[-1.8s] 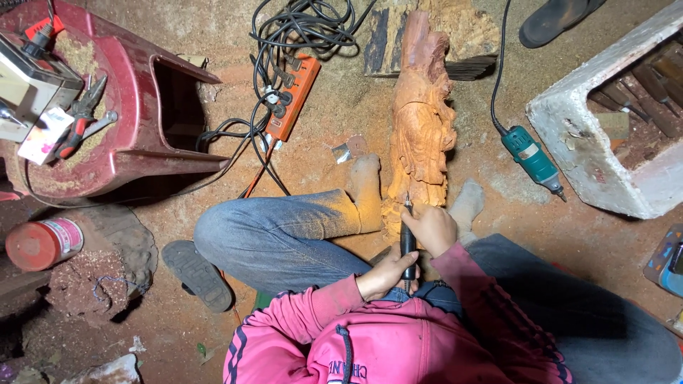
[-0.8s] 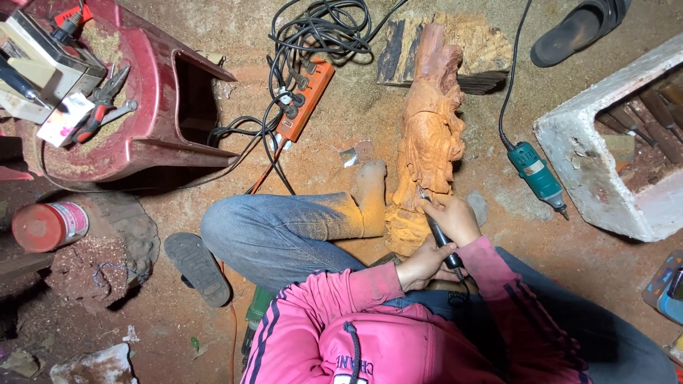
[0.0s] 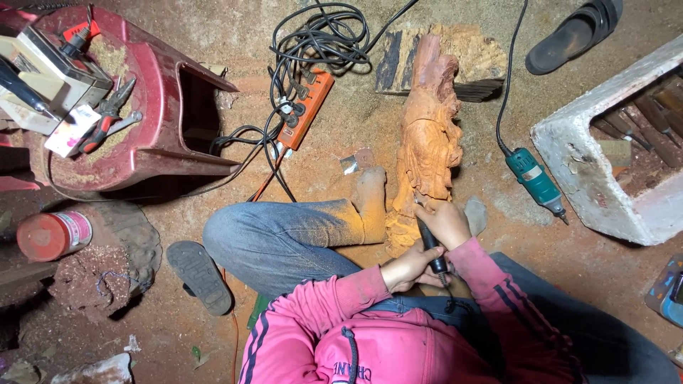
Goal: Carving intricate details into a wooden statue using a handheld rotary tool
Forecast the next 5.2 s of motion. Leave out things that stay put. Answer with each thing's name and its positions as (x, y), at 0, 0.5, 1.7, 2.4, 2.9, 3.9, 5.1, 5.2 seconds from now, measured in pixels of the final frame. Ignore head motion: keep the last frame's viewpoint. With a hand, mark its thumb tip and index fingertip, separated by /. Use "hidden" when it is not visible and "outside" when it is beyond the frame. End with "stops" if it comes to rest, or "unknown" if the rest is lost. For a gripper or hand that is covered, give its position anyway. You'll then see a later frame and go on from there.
black rotary carving handpiece: (431, 241) (411, 235) (409, 237) (409, 245) (400, 242) (391, 220) stops
left hand: (444, 249)/(442, 249) (418, 244)/(415, 246) (416, 247)/(413, 250) (417, 253)/(414, 256) (404, 254)/(401, 257) (397, 233)/(388, 233) (394, 239)/(382, 236) (393, 239)/(381, 236)
right hand: (411, 209)/(425, 224) (403, 205)/(418, 224) (401, 207)/(417, 225) (403, 216)/(418, 232) (398, 222)/(408, 235) (398, 206)/(386, 212) stops

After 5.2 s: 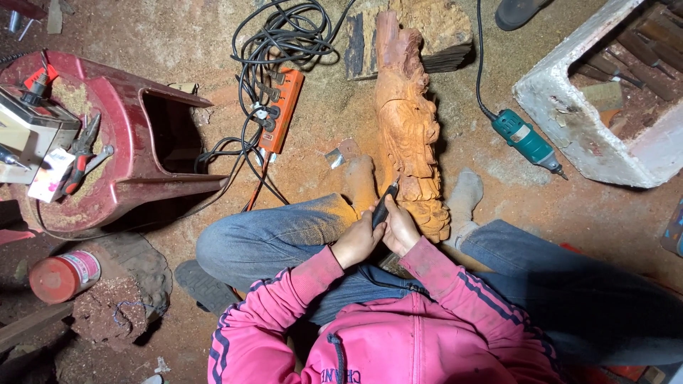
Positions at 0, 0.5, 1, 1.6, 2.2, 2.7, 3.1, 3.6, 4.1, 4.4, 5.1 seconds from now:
black rotary carving handpiece: (382, 209) (382, 214) (382, 209) (380, 217) (364, 200) (362, 200) (362, 205) (385, 228) (401, 236) (409, 238) (409, 234)
left hand: (385, 224)/(374, 223) (381, 230)/(373, 230) (385, 223)/(376, 221) (380, 231)/(372, 226) (362, 213)/(355, 208) (362, 212)/(356, 206) (360, 217)/(356, 209) (387, 235)/(390, 243) (405, 241)/(413, 248) (416, 246)/(422, 252) (412, 238)/(420, 243)
right hand: (387, 195)/(377, 201) (386, 198)/(375, 204) (388, 194)/(377, 200) (388, 201)/(376, 207) (372, 186)/(359, 191) (375, 187)/(364, 191) (373, 192)/(362, 197) (386, 210)/(381, 221) (391, 213)/(403, 232) (394, 215)/(415, 232) (394, 209)/(413, 226)

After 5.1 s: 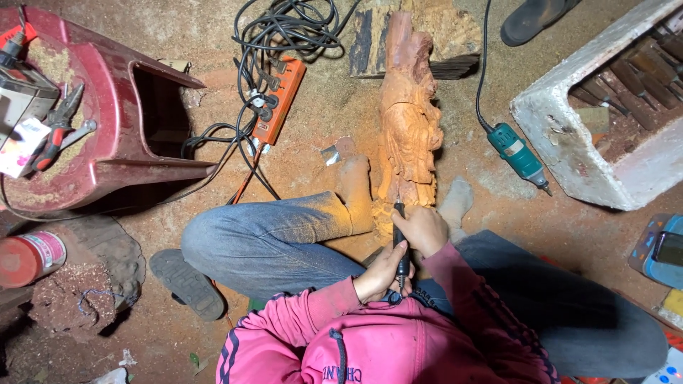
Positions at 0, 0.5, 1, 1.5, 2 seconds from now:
left hand: (404, 242)/(410, 248) (400, 234)/(405, 239) (396, 233)/(401, 239) (394, 231)/(400, 242) (412, 251)/(416, 255)

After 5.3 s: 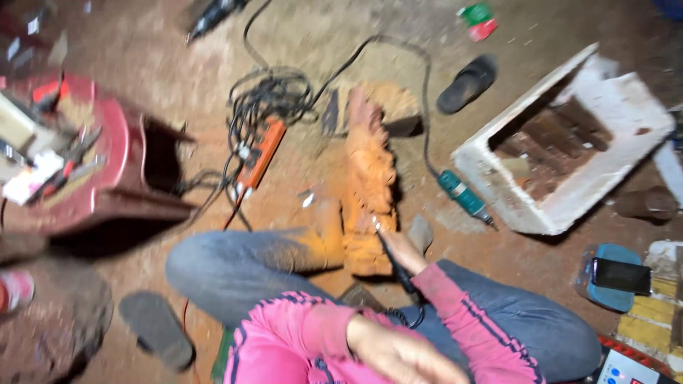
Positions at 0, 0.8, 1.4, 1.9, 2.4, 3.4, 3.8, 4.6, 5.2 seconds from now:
black rotary carving handpiece: (395, 259) (408, 258) (407, 260) (407, 260) (401, 253) (380, 267) (378, 260) (399, 255) (397, 252)
right hand: (381, 225)/(382, 240) (379, 233)/(392, 243) (376, 236)/(392, 244) (374, 235)/(391, 245) (366, 231)/(387, 242) (367, 242)/(387, 255) (367, 234)/(387, 247) (372, 226)/(389, 238) (366, 225)/(382, 239)

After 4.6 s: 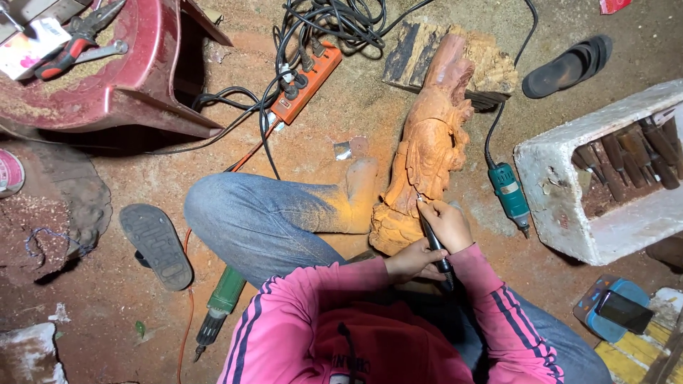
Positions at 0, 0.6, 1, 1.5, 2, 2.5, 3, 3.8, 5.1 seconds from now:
black rotary carving handpiece: (434, 241) (434, 238) (433, 237) (416, 236) (412, 232) (406, 232) (422, 240) (434, 237) (446, 238)
left hand: (449, 253)/(446, 251) (451, 247)/(449, 247) (447, 245)/(445, 247) (431, 250)/(426, 250) (428, 245)/(421, 246) (416, 246)/(411, 246) (443, 258)/(438, 256) (456, 251)/(454, 247) (464, 249)/(460, 242)
right hand: (419, 205)/(431, 222) (412, 203)/(424, 221) (414, 200)/(425, 219) (411, 204)/(421, 223) (405, 198)/(423, 220) (405, 200)/(422, 221) (411, 209)/(428, 225) (418, 206)/(434, 221) (426, 209)/(442, 222)

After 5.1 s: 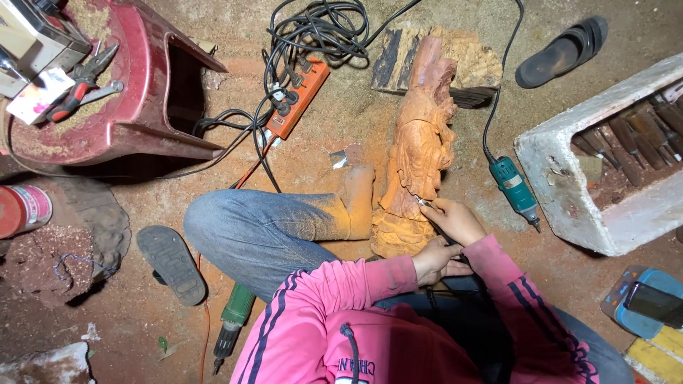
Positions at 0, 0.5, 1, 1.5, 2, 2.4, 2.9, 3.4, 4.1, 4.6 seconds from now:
black rotary carving handpiece: (445, 237) (445, 242) (440, 236) (429, 238) (402, 244) (399, 246) (382, 241) (378, 221) stops
left hand: (466, 247)/(463, 240) (468, 250)/(466, 245) (461, 245)/(461, 246) (442, 247)/(440, 250) (410, 256)/(409, 256) (407, 257)/(407, 257) (385, 265)/(384, 262) (375, 236)/(370, 225) (378, 232)/(372, 220) (382, 236)/(373, 224)
right hand: (419, 209)/(437, 221) (417, 214)/(436, 226) (412, 211)/(431, 223) (406, 215)/(425, 228) (396, 211)/(413, 229) (394, 214)/(410, 232) (386, 217)/(389, 233) (391, 214)/(384, 217) (387, 216)/(380, 218) (391, 219)/(385, 221)

